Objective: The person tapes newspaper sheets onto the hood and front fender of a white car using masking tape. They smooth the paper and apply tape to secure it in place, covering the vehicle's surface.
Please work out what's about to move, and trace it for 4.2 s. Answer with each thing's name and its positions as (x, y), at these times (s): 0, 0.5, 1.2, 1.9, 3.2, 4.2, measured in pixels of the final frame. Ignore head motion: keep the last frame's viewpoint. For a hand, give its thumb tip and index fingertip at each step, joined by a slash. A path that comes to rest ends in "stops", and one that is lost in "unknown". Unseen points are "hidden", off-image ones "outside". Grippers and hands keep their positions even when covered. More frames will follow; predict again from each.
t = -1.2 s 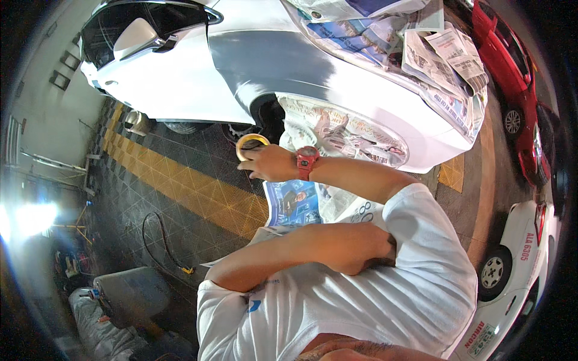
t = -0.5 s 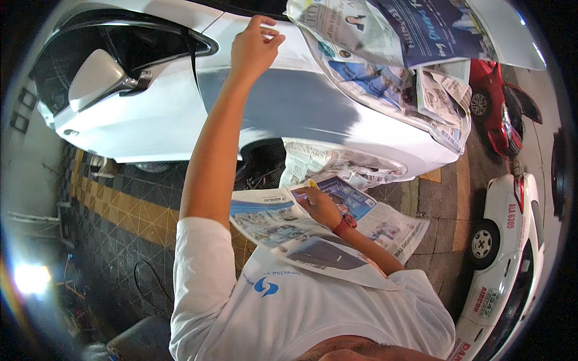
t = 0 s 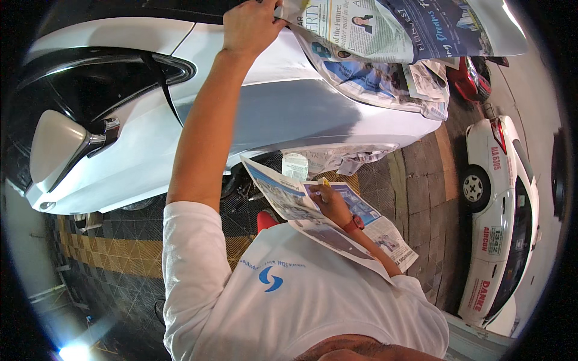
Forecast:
roll of yellow masking tape: (324, 183) (322, 179) (332, 179) (336, 182) stops
bundle of folded newspaper sheets: (325, 219) (317, 217) (326, 221) (332, 218) (337, 212) (340, 214)
left hand: (285, 25)/(273, 4) (290, 33)/(283, 22) (307, 75)/(307, 67) (293, 59)/(294, 47) (282, 4)/(273, 7) (283, 24)/(270, 9)
right hand: (312, 197)/(311, 189) (307, 194)/(308, 186) (316, 192)/(317, 186) (323, 196)/(324, 190) stops

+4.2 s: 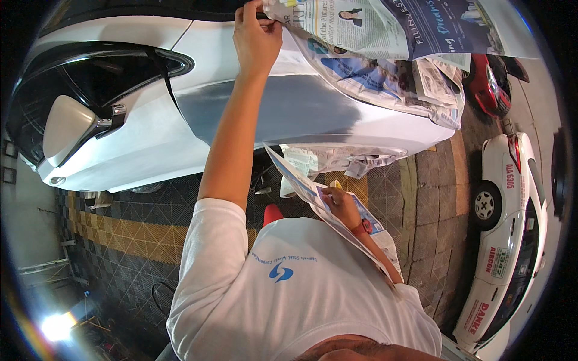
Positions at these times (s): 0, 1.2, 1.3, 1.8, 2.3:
left hand: (280, 21)/(266, 5) (275, 15)/outside (266, 17)/outside (272, 16)/(264, 1) (275, 13)/outside

